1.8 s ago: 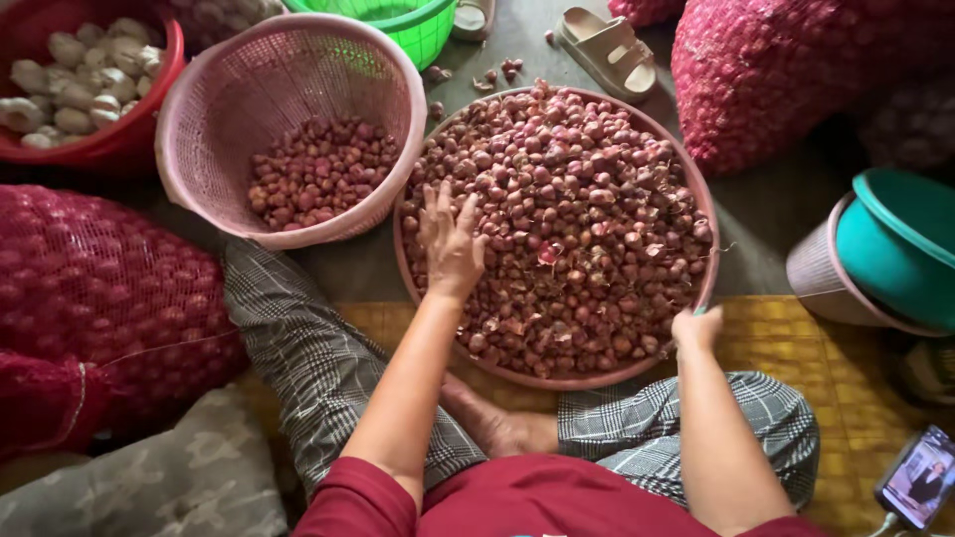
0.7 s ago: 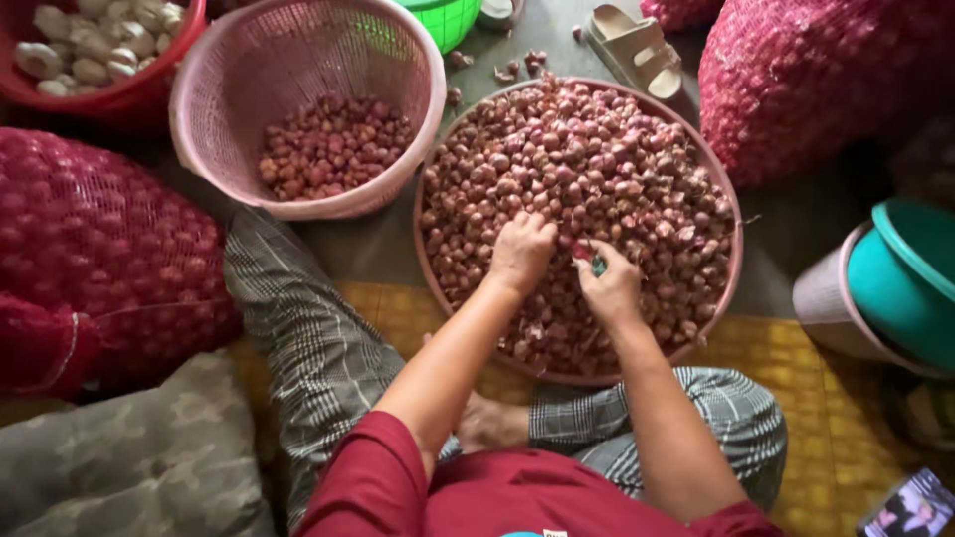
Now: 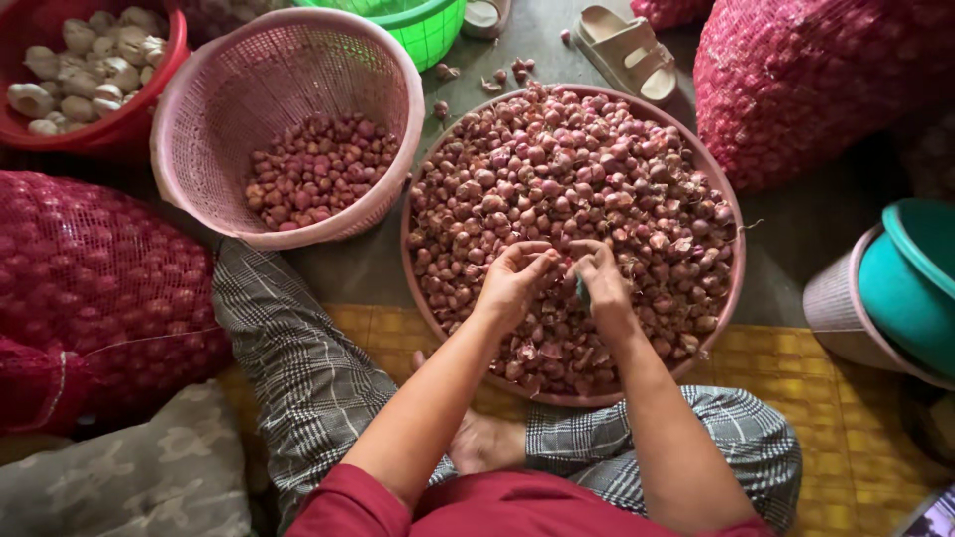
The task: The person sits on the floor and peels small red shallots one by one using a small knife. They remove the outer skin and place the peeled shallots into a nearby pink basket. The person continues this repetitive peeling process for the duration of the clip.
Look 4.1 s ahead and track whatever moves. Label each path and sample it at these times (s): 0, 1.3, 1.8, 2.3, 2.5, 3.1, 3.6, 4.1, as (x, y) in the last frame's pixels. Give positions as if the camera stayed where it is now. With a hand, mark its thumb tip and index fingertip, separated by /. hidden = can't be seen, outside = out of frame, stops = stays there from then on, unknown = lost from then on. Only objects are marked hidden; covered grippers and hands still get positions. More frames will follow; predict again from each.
small knife with teal handle: (580, 283) (572, 266) (586, 271) (591, 284) (592, 286) (618, 276) (588, 283) (588, 286)
small red shallot: (552, 258) (557, 260) (566, 268) (568, 279) (566, 281) hidden hidden hidden
left hand: (544, 256)/(545, 248) (551, 270)/(549, 263) (547, 273)/(551, 263) (560, 275)/(563, 275) (553, 285)/(562, 283) (545, 264)/(546, 261) (557, 277)/(563, 276) (549, 270)/(549, 275)
right hand: (581, 259)/(573, 243) (560, 271)/(562, 256) (567, 275)/(569, 270) (567, 289)/(571, 279) (571, 288)/(576, 286) (598, 272)/(606, 255) (561, 289)/(567, 279) (559, 286)/(561, 273)

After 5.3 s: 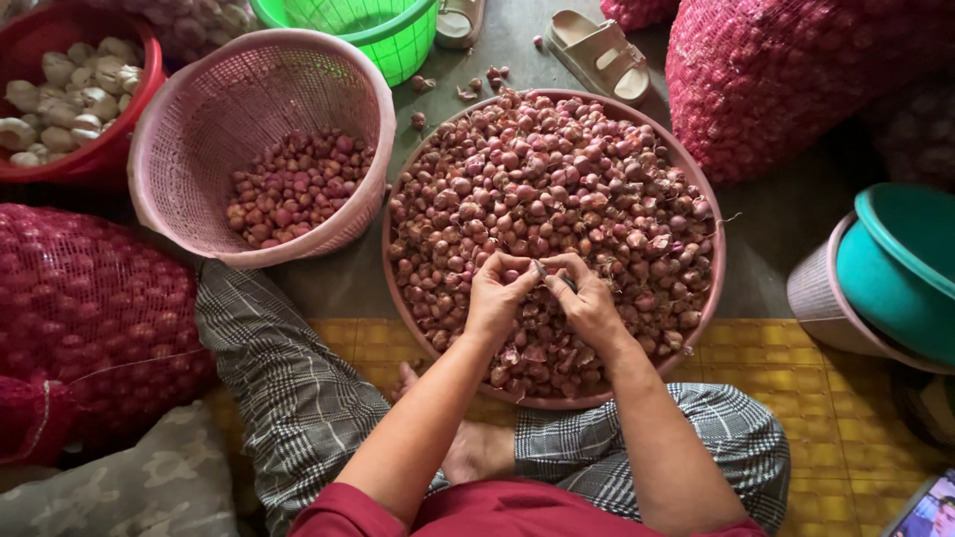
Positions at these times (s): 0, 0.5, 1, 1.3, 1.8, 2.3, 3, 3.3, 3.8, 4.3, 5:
small knife with teal handle: (555, 276) (561, 278) (555, 279) (552, 279) (554, 278) (558, 277) (584, 271) (570, 276) (575, 269) (558, 273) (579, 274)
left hand: (535, 270)/(527, 266) (543, 278)/(537, 275) (514, 266)/(522, 260) (511, 267)/(519, 258) (519, 273)/(524, 259) (526, 272)/(535, 261) (516, 222)/(501, 214) (539, 255)/(531, 264) (537, 267)/(532, 264) (538, 271)/(530, 266) (539, 273)/(538, 271)
right hand: (550, 278)/(544, 266) (554, 271)/(548, 269) (550, 278)/(537, 268) (554, 277)/(538, 268) (556, 274)/(542, 262) (562, 271)/(551, 259) (563, 270)/(574, 252) (545, 277)/(555, 260) (561, 272)/(558, 255) (551, 277)/(543, 265) (546, 279)/(574, 220)

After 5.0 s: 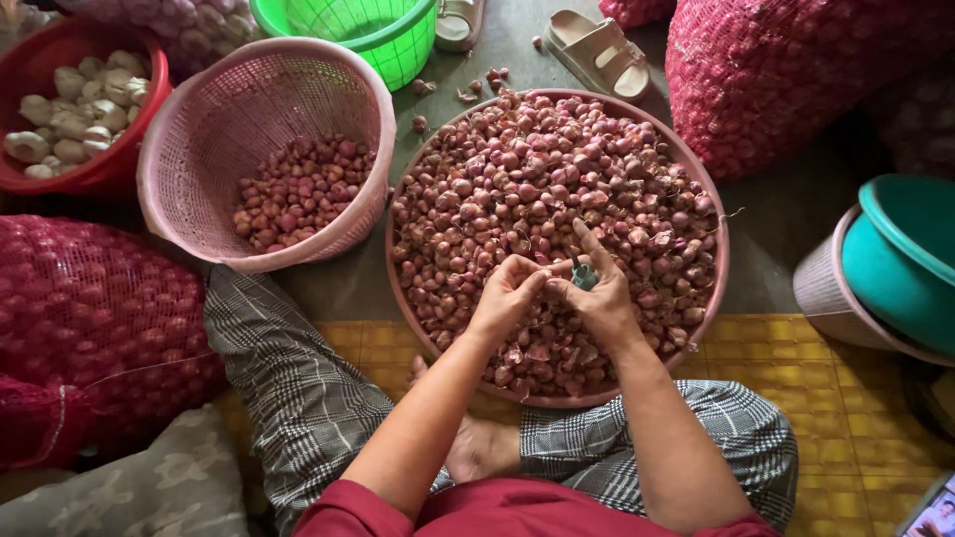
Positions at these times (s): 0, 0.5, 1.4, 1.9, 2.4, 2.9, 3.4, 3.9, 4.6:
small knife with teal handle: (582, 273) (576, 278) (592, 262) (591, 269) (567, 276) (571, 273) (552, 277) (554, 272) (559, 279)
left hand: (543, 274)/(542, 272) (542, 275)/(560, 279) (506, 237)/(502, 241) (498, 233)/(493, 224) (535, 271)/(536, 266) (538, 276)/(536, 266) (526, 267)/(519, 262) (532, 273)/(531, 260) (539, 281)/(536, 274)
right hand: (549, 279)/(576, 220) (555, 284)/(560, 237) (568, 269)/(568, 250) (571, 271)/(572, 252) (543, 281)/(543, 270) (549, 268)/(548, 266) (549, 278)/(538, 263) (561, 276)/(546, 255) (554, 276)/(543, 266)

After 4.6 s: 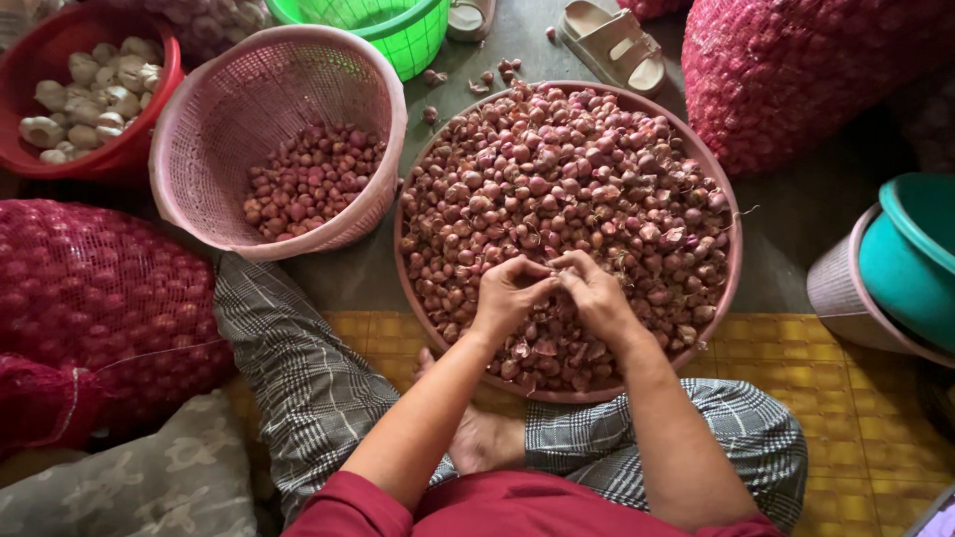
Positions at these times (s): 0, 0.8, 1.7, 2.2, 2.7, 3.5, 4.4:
left hand: (547, 276)/(544, 269) (542, 264)/(543, 259) (534, 263)/(535, 264) (548, 274)/(547, 271) (509, 226)/(515, 218) (535, 261)/(536, 266) (544, 264)/(539, 262)
right hand: (562, 271)/(552, 261) (548, 277)/(548, 261) (556, 276)/(551, 263) (564, 264)/(553, 261) (579, 257)/(570, 244) (551, 273)/(551, 262) (563, 269)/(553, 261)

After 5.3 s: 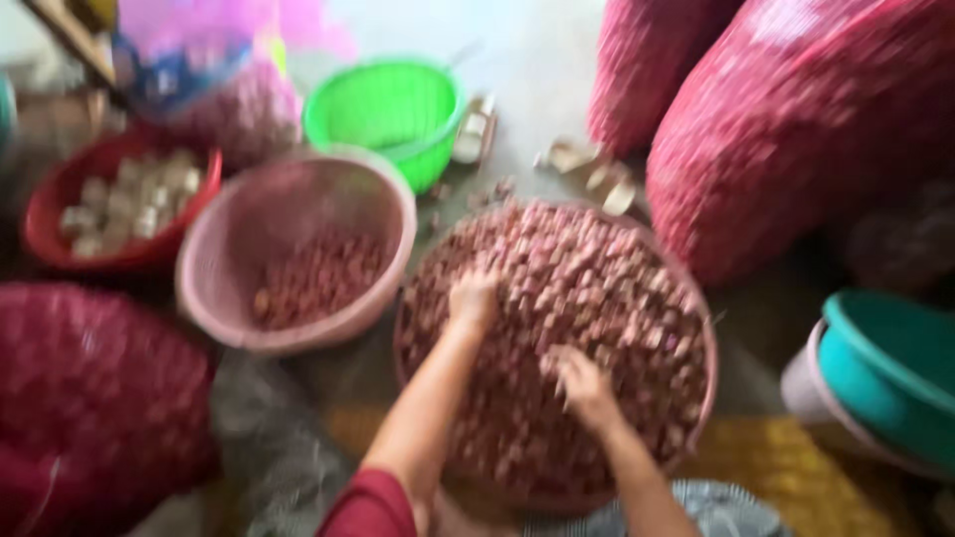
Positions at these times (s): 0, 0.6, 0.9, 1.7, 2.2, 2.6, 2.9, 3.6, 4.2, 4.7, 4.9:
small knife with teal handle: (568, 364) (579, 359) (551, 364) (552, 378) (551, 384) (547, 369) (551, 375) (581, 383) (572, 366) stops
left hand: (495, 284)/(497, 259) (546, 364)/(543, 354) (532, 358)/(527, 351) (535, 370)/(528, 362) (539, 373)/(531, 364) (532, 361)/(527, 358) (543, 369)/(535, 361) (545, 323)/(536, 315) (541, 362)/(540, 359) (549, 373)/(544, 357) (548, 376)/(545, 365)
right hand: (563, 358)/(551, 346) (564, 365)/(569, 343) (552, 368)/(544, 347) (549, 372)/(542, 365) (550, 372)/(543, 367) (546, 371)/(541, 359) (554, 369)/(546, 364) (585, 356)/(575, 345) (551, 367)/(550, 357) (545, 366)/(550, 366) (554, 357)/(558, 359)

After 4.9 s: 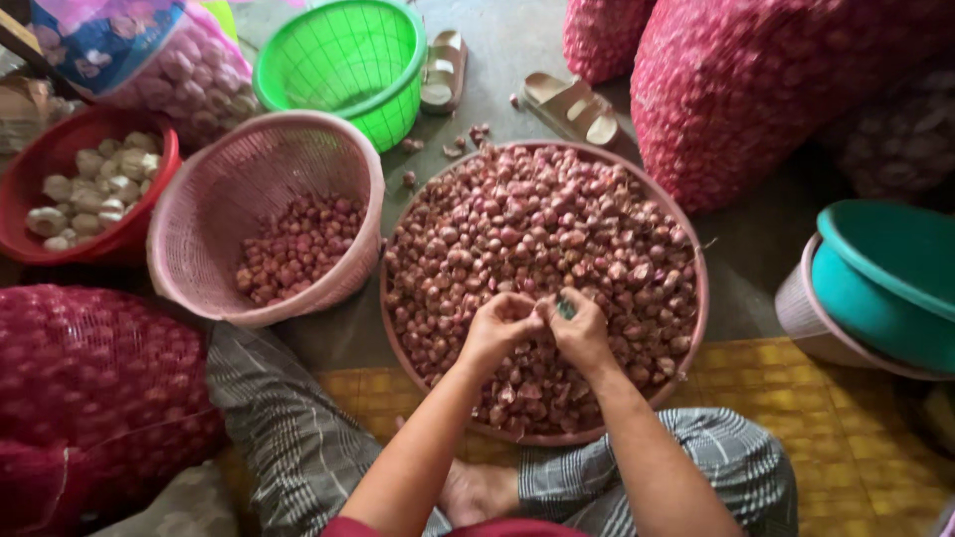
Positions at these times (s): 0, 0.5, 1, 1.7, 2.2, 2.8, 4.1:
small knife with teal handle: (564, 306) (545, 312) (543, 313) (560, 320) (580, 306) (568, 304) (543, 316)
left hand: (538, 320)/(536, 309) (519, 306)/(516, 301) (515, 305)/(514, 302) (529, 319)/(537, 324) (504, 292)/(508, 285) (526, 307)/(526, 302) (538, 324)/(529, 321)

